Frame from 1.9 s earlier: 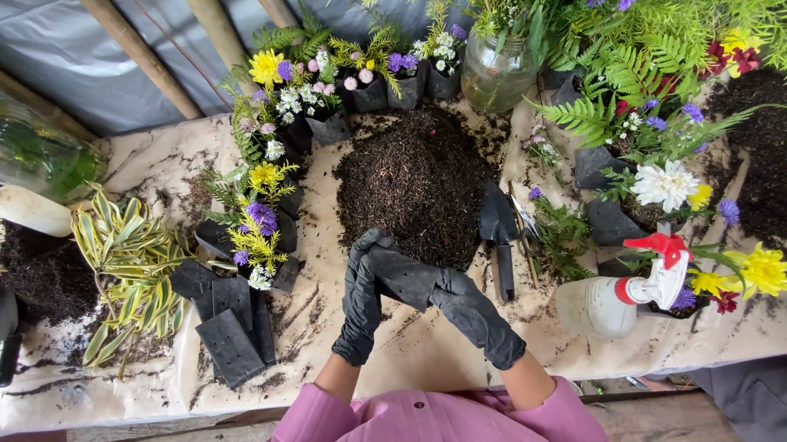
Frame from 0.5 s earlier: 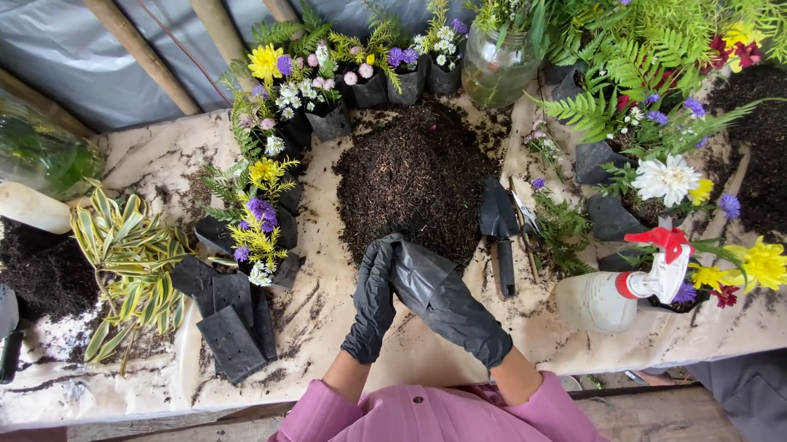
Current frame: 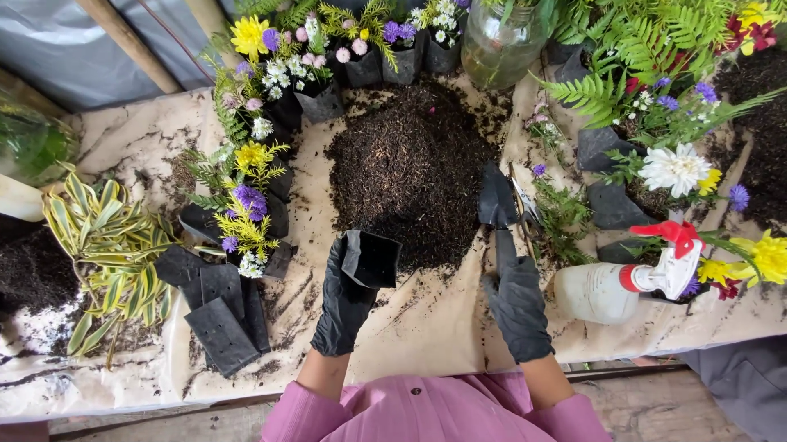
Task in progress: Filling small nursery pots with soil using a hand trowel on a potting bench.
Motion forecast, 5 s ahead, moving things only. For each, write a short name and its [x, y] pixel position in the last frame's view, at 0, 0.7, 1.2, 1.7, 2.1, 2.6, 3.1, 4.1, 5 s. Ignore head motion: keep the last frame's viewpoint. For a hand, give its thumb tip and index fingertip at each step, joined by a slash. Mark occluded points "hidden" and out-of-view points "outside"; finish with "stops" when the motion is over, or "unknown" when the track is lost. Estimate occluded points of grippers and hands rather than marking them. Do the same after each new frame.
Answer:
black plastic nursery pot: [371, 260] [343, 264] [355, 269] [364, 266] [375, 245] [376, 240] [333, 243] [378, 240] [372, 239]
black hand trowel: [499, 219] [509, 222] [454, 271] [460, 229] [470, 231] [415, 244] [423, 292] [463, 226] [490, 181]
left hand: [339, 243]/[357, 238] [313, 254]/[328, 248] [330, 258]/[344, 253] [341, 253]/[358, 249] [343, 240]/[356, 238] [348, 240]/[363, 238] [303, 257]/[317, 245] [344, 243]/[361, 239] [355, 244]/[370, 231]
right hand: [481, 276]/[505, 234] [532, 235]/[549, 243] [499, 259]/[496, 267] [512, 215]/[508, 219] [533, 215]/[529, 223] [434, 243]/[440, 249] [474, 270]/[461, 288] [526, 216]/[520, 218] [478, 234]/[467, 218]

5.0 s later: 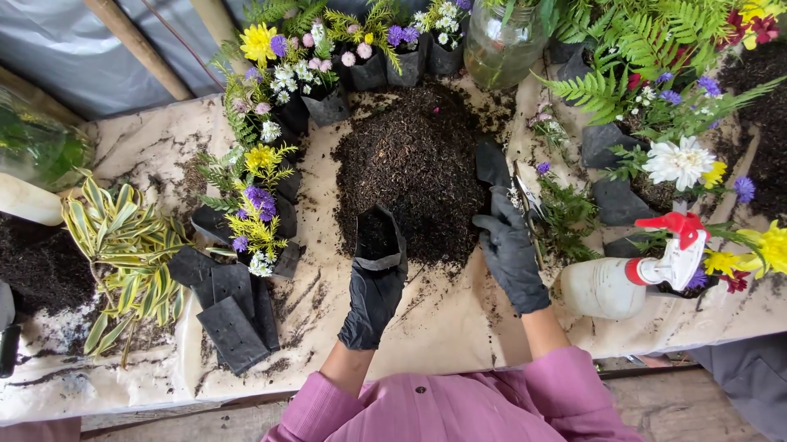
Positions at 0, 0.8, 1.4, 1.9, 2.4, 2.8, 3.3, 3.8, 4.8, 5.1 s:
black plastic nursery pot: [379, 241] [411, 264] [423, 236] [423, 239] [423, 239] [424, 246] [422, 260] [418, 250] [425, 258] [426, 254]
thin wooden stick: [532, 230] [532, 230] [532, 230] [525, 216] [528, 218] [536, 215] [547, 213] [433, 250] [441, 254] [444, 256]
left hand: [363, 246]/[377, 233] [397, 296]/[389, 265] [422, 256]/[411, 246] [413, 269]/[393, 235] [409, 227]/[396, 240] [406, 245]/[402, 248] [402, 244]/[400, 250] [400, 241]/[399, 249] [424, 237]/[423, 216] [426, 229]/[417, 207]
right hand: [484, 234]/[473, 219] [430, 294]/[434, 263] [432, 258]/[441, 227] [521, 267]/[539, 244] [546, 238]/[565, 230] [527, 216]/[536, 209] [559, 203]/[584, 188] [434, 246]/[431, 238] [445, 253]/[441, 241] [448, 236]/[449, 235]

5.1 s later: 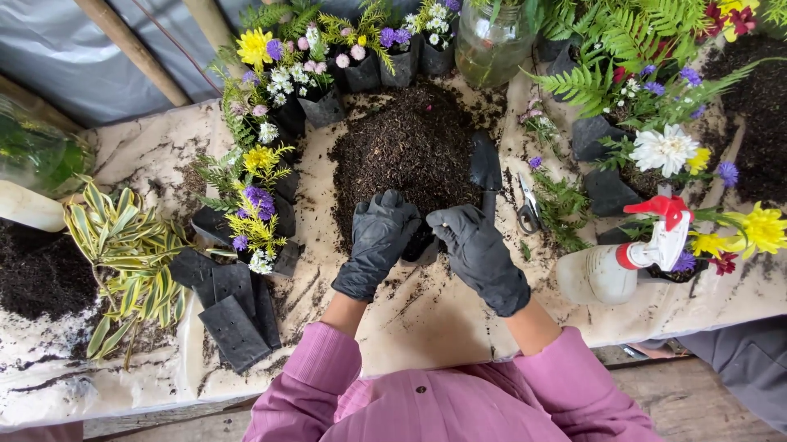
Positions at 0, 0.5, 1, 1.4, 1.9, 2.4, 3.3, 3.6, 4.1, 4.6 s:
thin wooden stick: [435, 237] [438, 232] [440, 226] [421, 232] [438, 227] [435, 230] [474, 238] [530, 190] [518, 170] [518, 170]
left hand: [420, 218]/[411, 197] [419, 216]/[408, 204] [414, 228]/[405, 215] [404, 224]/[402, 218] [422, 223]/[418, 213] [418, 219]/[418, 214] [392, 221]/[396, 210] [348, 239]/[353, 224] [358, 223]/[335, 203] [351, 212]/[337, 191]
right hand: [440, 221]/[441, 221] [423, 231]/[424, 214] [430, 228]/[430, 216] [416, 231]/[417, 217] [437, 227]/[433, 214] [427, 233]/[428, 222] [478, 236]/[475, 225] [537, 220]/[541, 211] [487, 223]/[492, 199] [511, 217]/[512, 180]

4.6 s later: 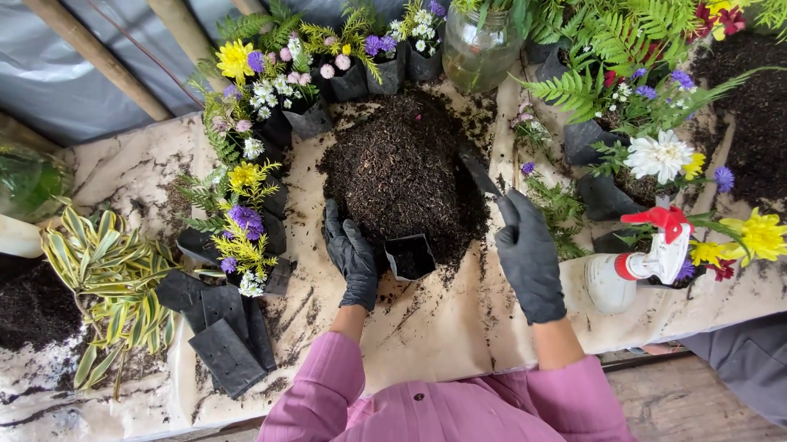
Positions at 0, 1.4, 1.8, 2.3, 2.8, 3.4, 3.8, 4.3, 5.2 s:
black hand trowel: [487, 184] [493, 207] [493, 195] [488, 232] [460, 256] [509, 236] [497, 248] [477, 216] [498, 207]
right hand: [506, 229]/[506, 191] [522, 231]/[513, 216] [541, 222]/[529, 204] [564, 250]/[537, 236] [515, 245]/[499, 249] [538, 258]/[533, 251] [525, 274]/[520, 265] [518, 240]/[510, 225] [544, 247]/[536, 225]

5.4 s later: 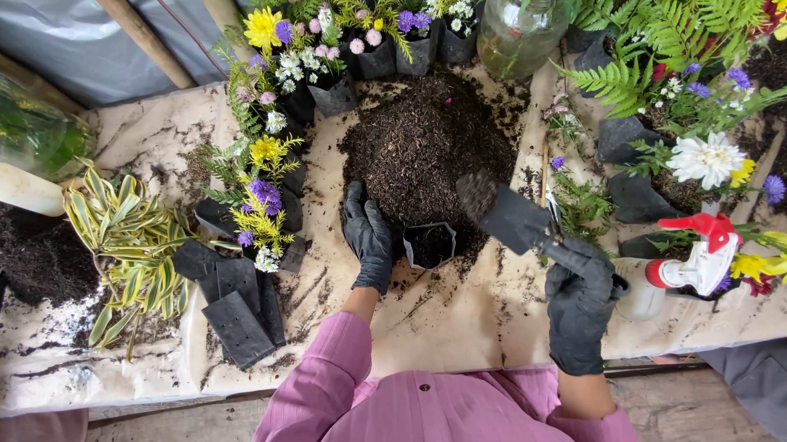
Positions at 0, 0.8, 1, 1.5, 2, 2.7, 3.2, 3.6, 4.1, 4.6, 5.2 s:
black hand trowel: [521, 225] [459, 260] [456, 248] [514, 293] [514, 246] [512, 221] [491, 259] [475, 259] [537, 229] [542, 257] [507, 198]
right hand: [571, 260]/[569, 242] [505, 257]/[494, 243] [502, 259]/[491, 246] [573, 270]/[552, 293] [557, 259]/[541, 263] [567, 252]/[552, 235] [560, 273]/[540, 267] [508, 289]/[511, 289] [565, 268]/[553, 270] [546, 294]/[541, 287] [509, 244]/[512, 229]

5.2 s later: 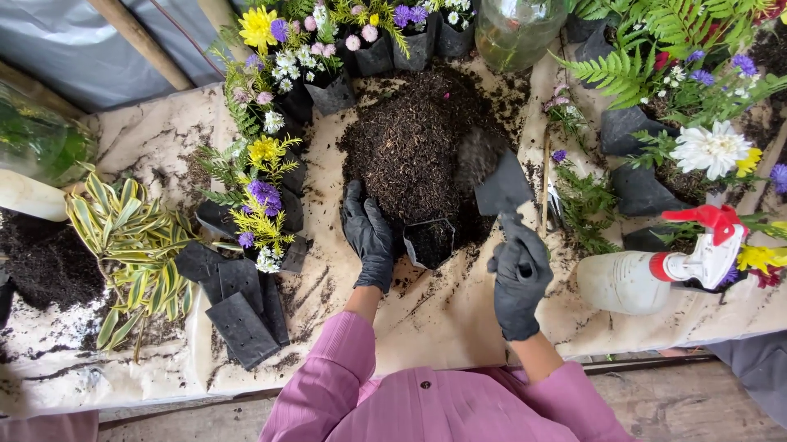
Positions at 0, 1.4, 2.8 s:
black hand trowel: [504, 193] [513, 178] [509, 148]
right hand: [508, 239]/[511, 225] [514, 221]/[513, 200] [523, 188]/[524, 170]

